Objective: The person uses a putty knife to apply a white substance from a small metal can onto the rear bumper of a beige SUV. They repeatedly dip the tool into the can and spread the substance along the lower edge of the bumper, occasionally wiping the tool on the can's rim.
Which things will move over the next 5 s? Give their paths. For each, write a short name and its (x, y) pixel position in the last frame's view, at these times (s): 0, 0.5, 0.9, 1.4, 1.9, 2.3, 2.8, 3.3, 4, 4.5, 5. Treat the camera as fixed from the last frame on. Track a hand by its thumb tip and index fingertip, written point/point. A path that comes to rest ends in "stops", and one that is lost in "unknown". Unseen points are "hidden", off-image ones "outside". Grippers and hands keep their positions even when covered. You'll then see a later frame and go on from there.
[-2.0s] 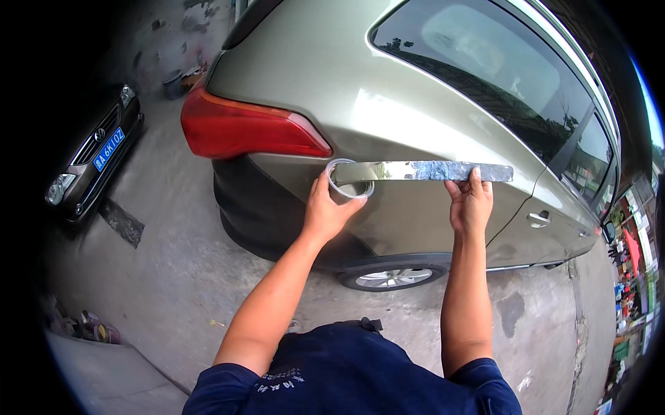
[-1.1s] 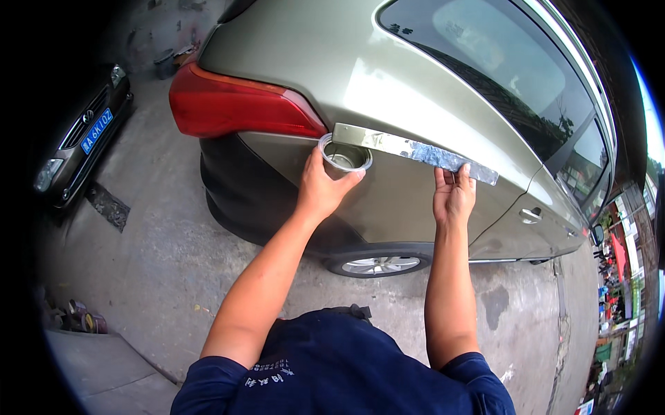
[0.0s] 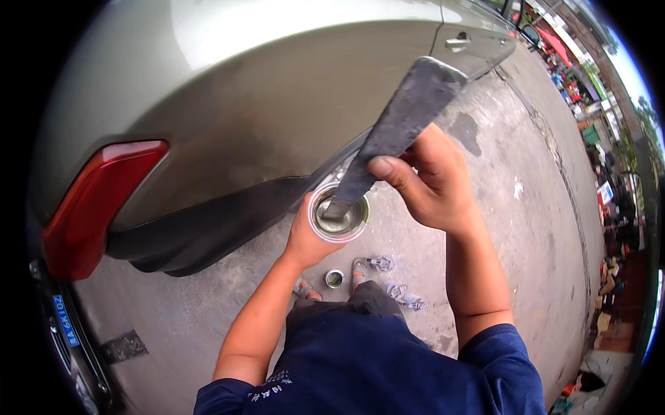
clear plastic paint cup: (339, 214) (414, 275) (427, 279) (399, 277) (407, 277) (407, 264) (370, 251) (379, 255) (385, 257) stops
flat metal stirring blade: (395, 133) (383, 194) (417, 228) (407, 258) (414, 251) (401, 219) (336, 190) (336, 197) (345, 198) (337, 198) (336, 196)
paint can with gray pouring lid: hidden (392, 332) (392, 332) (392, 332) (395, 334) (410, 343) (457, 324) (445, 330) (443, 323) (441, 326) (458, 315)
left hand: (352, 232)/(330, 188) (416, 292)/(416, 261) (431, 298)/(432, 266) (400, 291)/(399, 261) (407, 292)/(409, 263) (411, 279)/(414, 245) (376, 270)/(372, 232) (388, 274)/(382, 240) (396, 276)/(389, 244) (392, 273)/(383, 240) (396, 269)/(389, 240)
right hand: (372, 165)/(380, 144) (475, 229)/(475, 221) (396, 320)/(395, 319) (376, 335)/(369, 338) (407, 344)/(400, 336) (422, 337)/(412, 345) (478, 348)/(462, 342) (460, 327)/(455, 337) (455, 317)/(456, 324) (456, 312)/(455, 321) (470, 317)/(471, 324)

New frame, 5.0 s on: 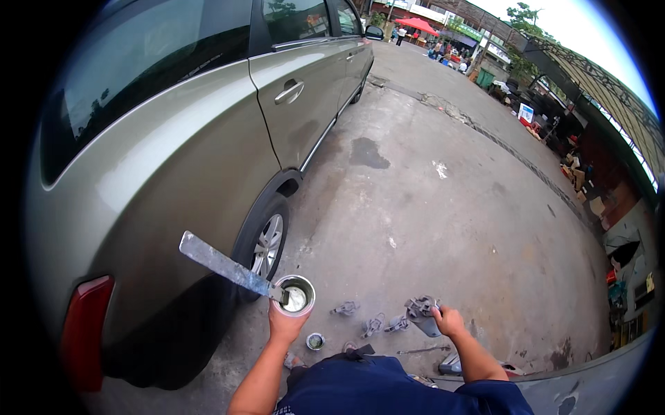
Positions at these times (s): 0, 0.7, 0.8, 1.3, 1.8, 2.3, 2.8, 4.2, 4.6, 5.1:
clear plastic paint cup: (294, 296) (314, 294) (315, 295) (324, 295) (328, 294) (329, 293) (327, 295) (321, 291) (321, 272) (313, 277)
flat metal stirring blade: (233, 270) (269, 243) (273, 242) (291, 232) (300, 228) (300, 226) (299, 226) (287, 232) (262, 252) (279, 266)
paint can with gray pouring lid: (423, 314) (399, 272) (382, 274) (352, 280) (350, 280) (346, 281) (335, 284) (359, 275) (384, 258) (379, 278)
left hand: (312, 305)/(292, 284) (325, 309)/(306, 284) (327, 309)/(307, 285) (333, 309)/(315, 287) (337, 309)/(319, 287) (336, 310)/(317, 281) (335, 310)/(318, 286) (332, 305)/(317, 281) (331, 285)/(317, 264) (326, 281)/(306, 268)
right hand: (432, 310)/(441, 314) (428, 273)/(446, 256) (416, 264)/(435, 249) (387, 260)/(407, 247) (386, 254)/(408, 247) (393, 253)/(399, 247) (365, 272)/(397, 247) (400, 240)/(412, 250) (419, 232)/(410, 245) (385, 278)/(382, 282)

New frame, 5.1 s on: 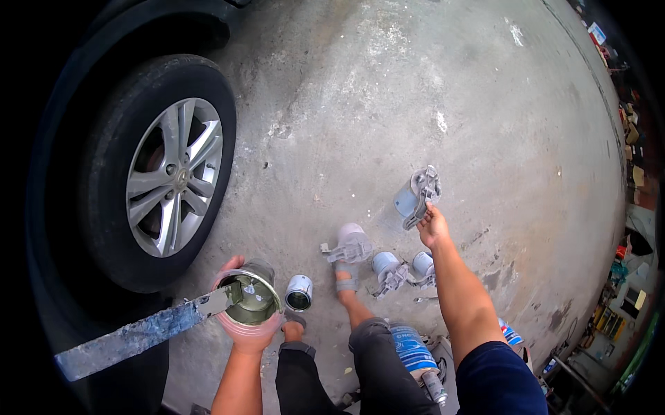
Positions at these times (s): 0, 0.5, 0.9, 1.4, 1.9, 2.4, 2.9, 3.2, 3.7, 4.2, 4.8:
clear plastic paint cup: (249, 298) (266, 292) outside hidden hidden hidden hidden hidden hidden hidden hidden
flat metal stirring blade: (149, 331) (143, 326) (82, 381) hidden hidden hidden hidden hidden hidden hidden hidden
paint can with gray pouring lid: (418, 197) (406, 206) stops
left hand: (283, 303)/(230, 264) (305, 299)/(250, 256) outside unknown
right hand: (428, 202)/(420, 203) (412, 228)/(413, 227) unknown

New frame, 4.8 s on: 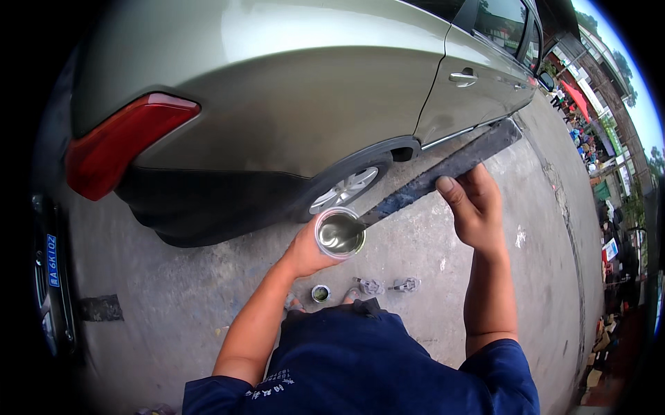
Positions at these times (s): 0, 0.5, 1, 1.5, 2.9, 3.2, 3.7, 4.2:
clear plastic paint cup: (340, 232) (345, 236) (342, 231) (355, 237) (349, 237) (352, 230) (346, 232) (339, 230)
flat metal stirring blade: (436, 176) (424, 182) (434, 205) (434, 175) (386, 215) (385, 209) (434, 181) (426, 175)
left hand: (348, 260)/(340, 216) (349, 263)/(346, 216) (348, 254)/(341, 212) (360, 261)/(353, 219) (354, 261)/(353, 219) (360, 254)/(356, 212) (352, 255)/(347, 214) (348, 251)/(338, 210)
right hand: (436, 179)/(436, 171) (420, 192)/(423, 176) (434, 209)/(437, 198) (432, 178)/(431, 172) (378, 222)/(382, 211) (373, 225)/(376, 214) (432, 185)/(427, 176) (433, 177)/(433, 168)

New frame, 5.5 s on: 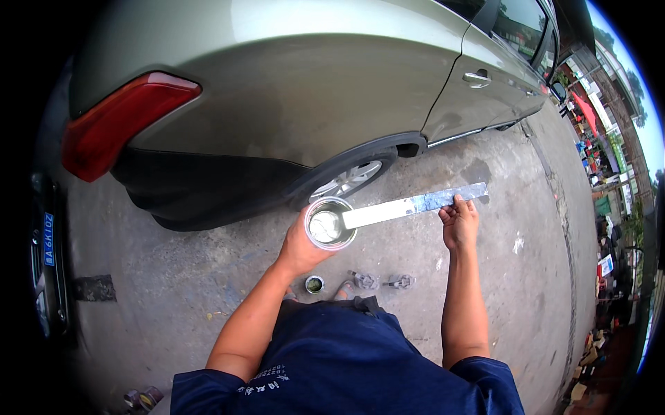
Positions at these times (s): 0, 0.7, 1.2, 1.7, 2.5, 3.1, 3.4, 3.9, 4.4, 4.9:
flat metal stirring blade: (416, 204) (416, 199) (423, 193) (413, 200) (421, 211) (409, 206) (397, 215) (391, 208) (391, 209) (423, 202)
left hand: (342, 244)/(327, 206) (337, 245)/(324, 204) (337, 240)/(322, 198) (345, 232)/(328, 192) (337, 236)/(320, 196) (335, 236)/(319, 195) (335, 237)/(322, 197) (339, 235)/(328, 192) stops
right hand: (458, 195)/(455, 197) (458, 189)/(456, 191) (468, 189)/(466, 189) (465, 197)/(458, 188) (463, 217)/(459, 209) (450, 217)/(447, 210) (436, 223)/(433, 216) (438, 222)/(433, 210) (442, 223)/(438, 211) (475, 229)/(465, 219)

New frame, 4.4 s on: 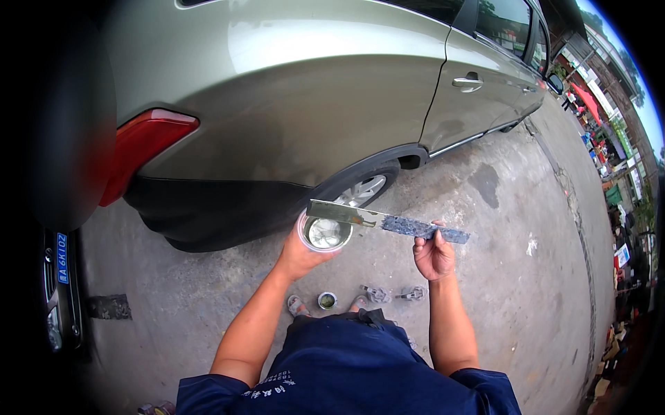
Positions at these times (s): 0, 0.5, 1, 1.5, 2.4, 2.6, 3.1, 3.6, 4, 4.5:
clear plastic paint cup: (324, 229) (326, 228) (320, 233) (327, 232) (338, 245) (340, 248) (335, 252) (343, 252) (328, 249) (312, 235)
flat metal stirring blade: (389, 222) (418, 213) (393, 235) (399, 234) (409, 231) (395, 200) (391, 247) (373, 211) (342, 252) (369, 171)
left hand: (337, 252)/(325, 213) (338, 253)/(326, 214) (336, 254)/(320, 215) (337, 257)/(325, 214) (346, 266)/(336, 226) (348, 269)/(338, 228) (342, 275)/(336, 234) (347, 277)/(342, 235) (332, 272)/(326, 230) (323, 254)/(309, 215)
right hand: (440, 232)/(435, 221) (472, 236)/(462, 227) (435, 246)/(436, 231) (446, 239)/(446, 225) (388, 252)/(379, 237) (382, 225)/(382, 214) (377, 250)/(376, 237) (362, 236)/(365, 228) (334, 256)/(330, 243) (356, 186)/(357, 175)

